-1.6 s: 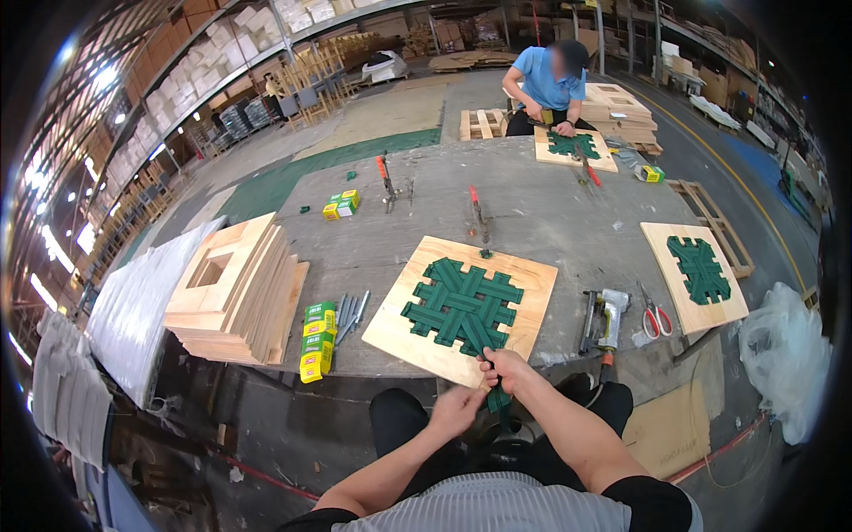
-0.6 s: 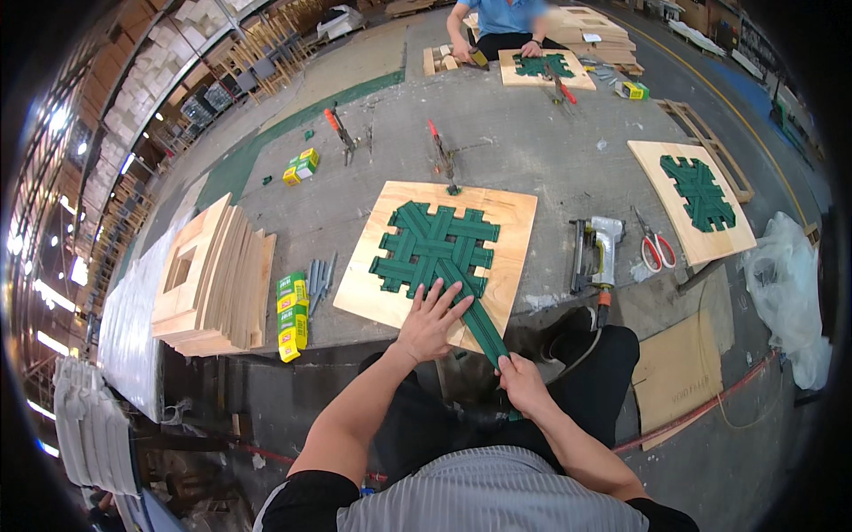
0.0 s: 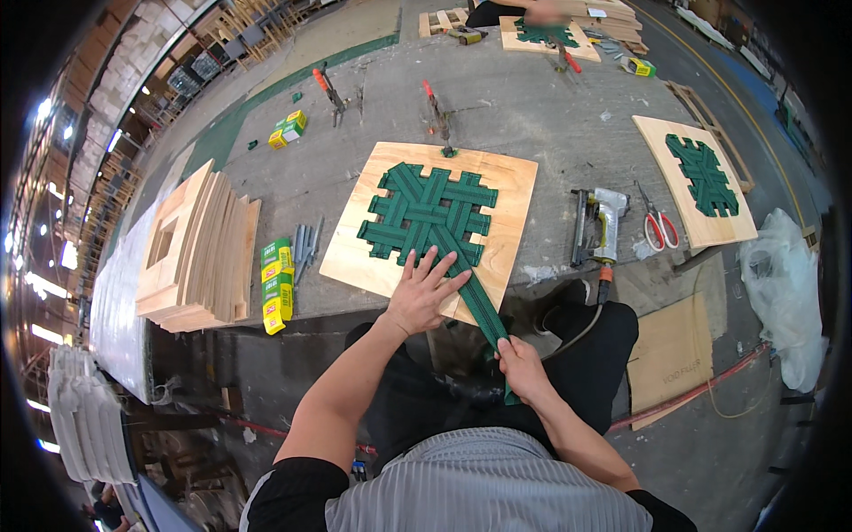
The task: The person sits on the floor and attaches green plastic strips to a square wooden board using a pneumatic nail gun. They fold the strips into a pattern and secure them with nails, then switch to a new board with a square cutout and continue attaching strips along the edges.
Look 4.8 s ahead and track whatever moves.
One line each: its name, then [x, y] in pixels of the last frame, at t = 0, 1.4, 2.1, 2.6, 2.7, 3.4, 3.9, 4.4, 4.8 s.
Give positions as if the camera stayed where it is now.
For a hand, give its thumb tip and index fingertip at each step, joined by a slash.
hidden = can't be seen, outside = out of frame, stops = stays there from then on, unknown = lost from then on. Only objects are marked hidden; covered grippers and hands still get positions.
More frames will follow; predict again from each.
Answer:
long green webbing strap: [483, 311] [488, 302] [488, 299] [499, 298] [501, 297] [500, 298] [500, 299] [495, 299] [471, 302]
silver pneumatic nail gun: [602, 225] [602, 225] [600, 222] [552, 247] [516, 267] [482, 286] [471, 296] [488, 294] [505, 300]
left hand: [442, 312]/[471, 272] [504, 329]/[516, 311] [502, 324]/[502, 306] [509, 327]/[509, 302] [509, 327]/[510, 301] [508, 327]/[511, 297] [509, 326]/[510, 307] [514, 329]/[518, 332] [473, 288]/[489, 298]
right hand: [501, 339]/[498, 358] [500, 334]/[497, 335] [600, 220]/[612, 223] [539, 233]/[549, 226] [509, 265]/[516, 254] [483, 294]/[488, 281] [474, 302]/[483, 283] [491, 289]/[497, 282] [506, 291]/[510, 280]

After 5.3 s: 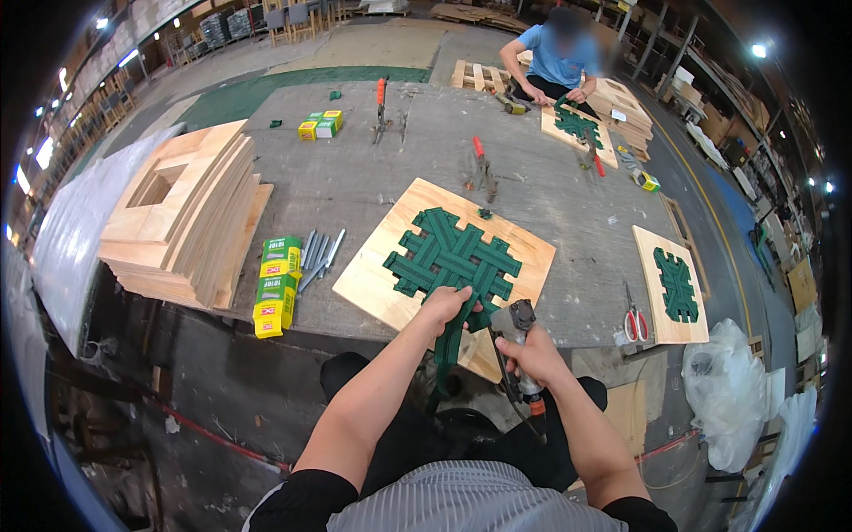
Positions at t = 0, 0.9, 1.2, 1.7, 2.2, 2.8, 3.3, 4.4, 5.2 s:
long green webbing strap: [450, 339] [451, 343] [450, 343] [472, 325] [470, 326] [473, 322] [455, 330] [457, 334] [458, 407]
silver pneumatic nail gun: [516, 344] [506, 348] [503, 350] [580, 320] [597, 296] stops
red and white handled scissors: [634, 318] [634, 318] [634, 318] [634, 318] [643, 322] [649, 328] [549, 328] [509, 326] [629, 311]
left hand: [471, 285]/[477, 302] [472, 288]/[480, 304] [472, 287]/[480, 303] [481, 330]/[466, 339] [481, 334]/[468, 341] [482, 322]/[470, 330] [468, 283]/[475, 297] [468, 293]/[473, 307] [467, 413]/[473, 403]
right hand: [497, 342]/[504, 336] [488, 346]/[497, 334] [485, 350]/[493, 336] [582, 291]/[578, 297] [611, 303]/[613, 310] [645, 327]/[653, 314] [550, 345]/[549, 319] [515, 337]/[509, 322] [626, 315]/[635, 306]

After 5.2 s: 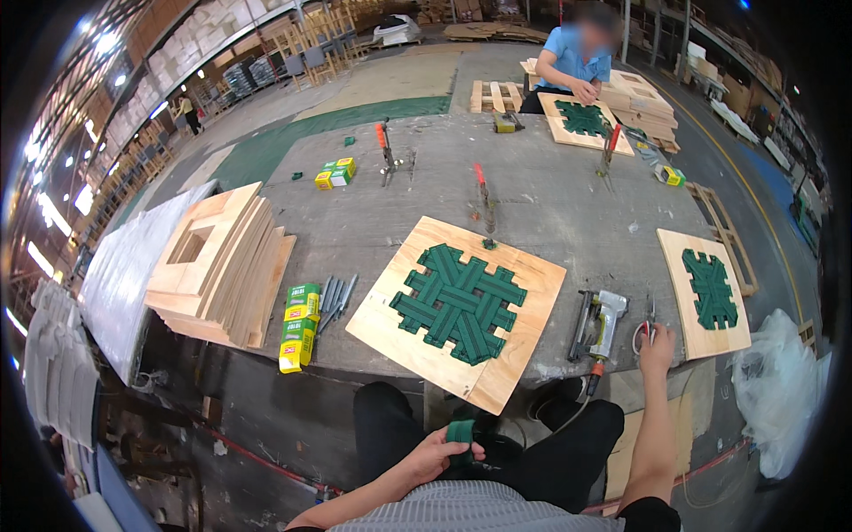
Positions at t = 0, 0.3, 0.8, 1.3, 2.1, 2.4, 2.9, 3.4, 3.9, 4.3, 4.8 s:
square wooden board with woven green webbing: [459, 302] [459, 302] [459, 302] [459, 302] [459, 302] [459, 302] [453, 300] [459, 346] [477, 312] [470, 311] [470, 311]
long green webbing strap: [459, 436] [445, 389] [418, 356] [417, 360] [420, 359] [439, 383] [474, 423] [414, 464] [381, 408] [441, 416] [428, 360]
red-handled toggle clamp: [486, 201] [486, 201] [486, 201] [498, 209] [481, 183] stops
left hand: [466, 443]/[475, 433] [454, 384]/[466, 384] [428, 307]/[426, 292] [426, 315]/[423, 301] [422, 301]/[420, 283] [427, 372]/[432, 359] [484, 387]/[488, 385] [429, 447]/[439, 436] [366, 382]/[361, 373] [439, 407]/[446, 409] [434, 313]/[435, 294]
right hand: [647, 331]/[658, 320] [598, 326]/[610, 321] [571, 259]/[576, 254] [469, 171]/[477, 173] [532, 280]/[528, 290] [581, 403]/[576, 406] [545, 390]/[539, 391] [568, 371]/[553, 368] [518, 392]/[515, 386] [479, 407]/[468, 407] [524, 276]/[521, 267]

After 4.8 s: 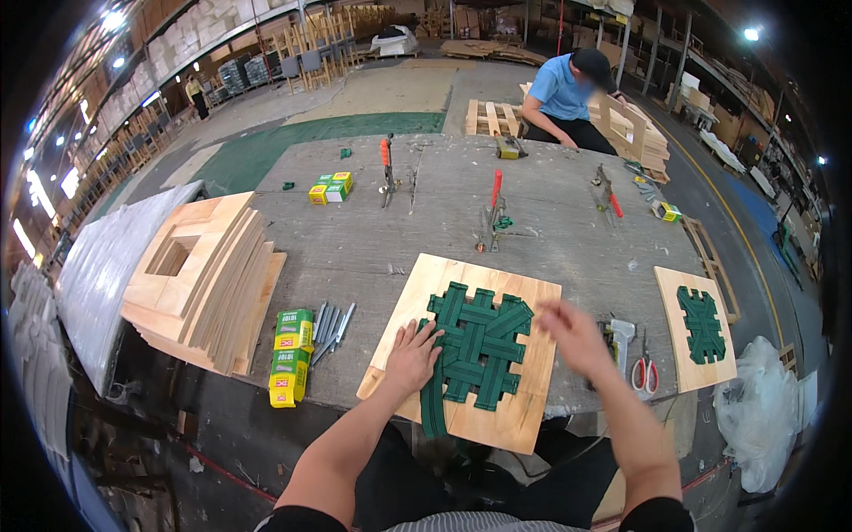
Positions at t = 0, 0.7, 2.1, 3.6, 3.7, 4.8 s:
long green webbing strap: [431, 396] [432, 401] [444, 407] [491, 372] [490, 371] [484, 361]
red-handled toggle clamp: [493, 213] [499, 248] [494, 235] stops
left hand: [439, 348]/[440, 328] [436, 364]/[440, 340] [446, 352]/[442, 333] [485, 350]/[475, 344] [488, 351]/[477, 345] [462, 327]/[466, 323]
right hand: [542, 320]/[537, 308] [463, 189]/[476, 188] [511, 445]/[504, 414] [500, 396]/[501, 377] [495, 389]/[494, 372] [490, 322]/[491, 340]

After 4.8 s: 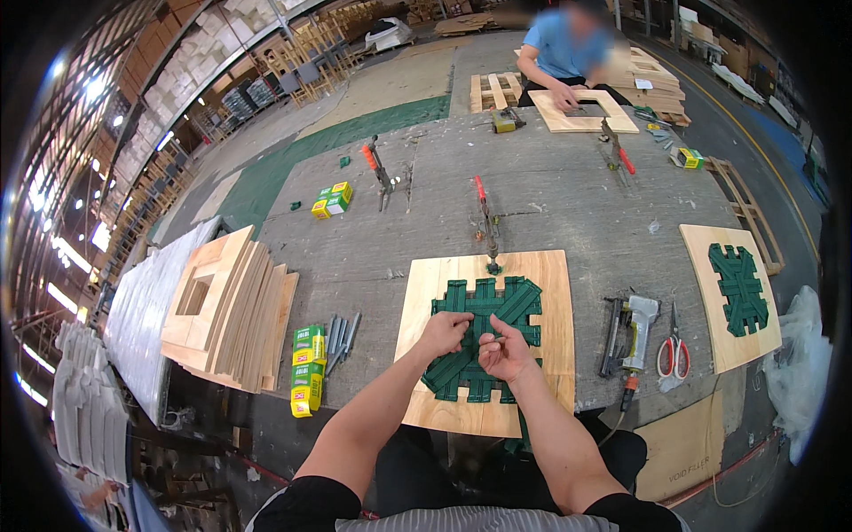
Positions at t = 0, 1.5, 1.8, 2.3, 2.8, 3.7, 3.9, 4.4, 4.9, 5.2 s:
long green webbing strap: [494, 354] [526, 388] [520, 386] [525, 387] [529, 382] [528, 392] [534, 395] [530, 393] [536, 396] [540, 394]
left hand: [469, 321]/[475, 315] [479, 316]/[478, 319] [471, 309]/[471, 313] [470, 299]/[464, 292] [439, 265]/[434, 265] [440, 283]/[443, 286] [446, 287]/[449, 292] [451, 297]/[455, 299] [449, 306]/[448, 302] [434, 308]/[434, 291]
right hand: [495, 313]/[495, 333] [530, 397]/[547, 382] [521, 415]/[543, 398] [532, 426]/[544, 399] [544, 405]/[555, 389] [534, 375]/[538, 368] [495, 325]/[496, 318] [461, 303]/[459, 295] [462, 295]/[462, 291] [457, 282]/[459, 281]

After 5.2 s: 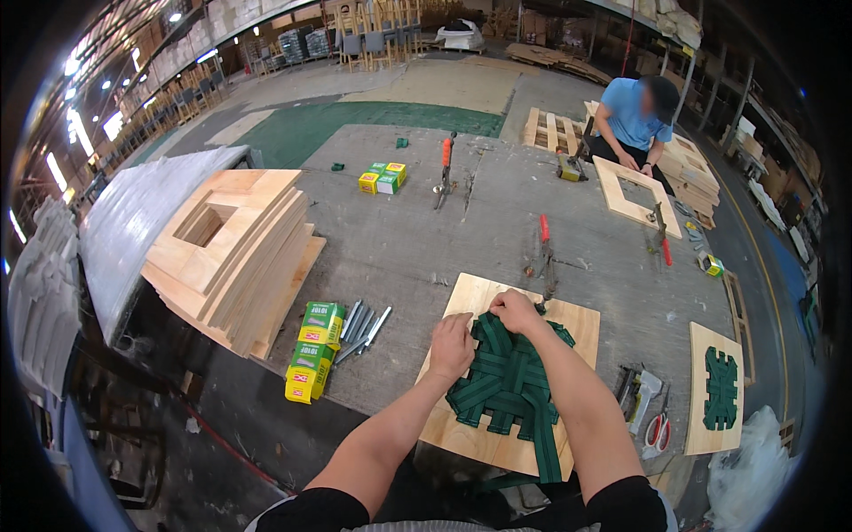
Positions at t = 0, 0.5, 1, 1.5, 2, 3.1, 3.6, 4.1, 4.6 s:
silver pneumatic nail gun: [639, 399] [639, 399] [639, 399] [648, 408] [568, 324] [511, 321] [513, 324] [544, 330] [511, 325]
left hand: [469, 330]/[474, 314] [488, 338]/[484, 318] stops
right hand: [493, 310]/[493, 310] [485, 310]/[487, 303] [638, 367]/[642, 366] [638, 401]/[647, 400] [558, 314]/[564, 309] [490, 316]/[498, 319] [490, 320]/[497, 319] [525, 316]/[530, 313] [487, 318]/[494, 318]

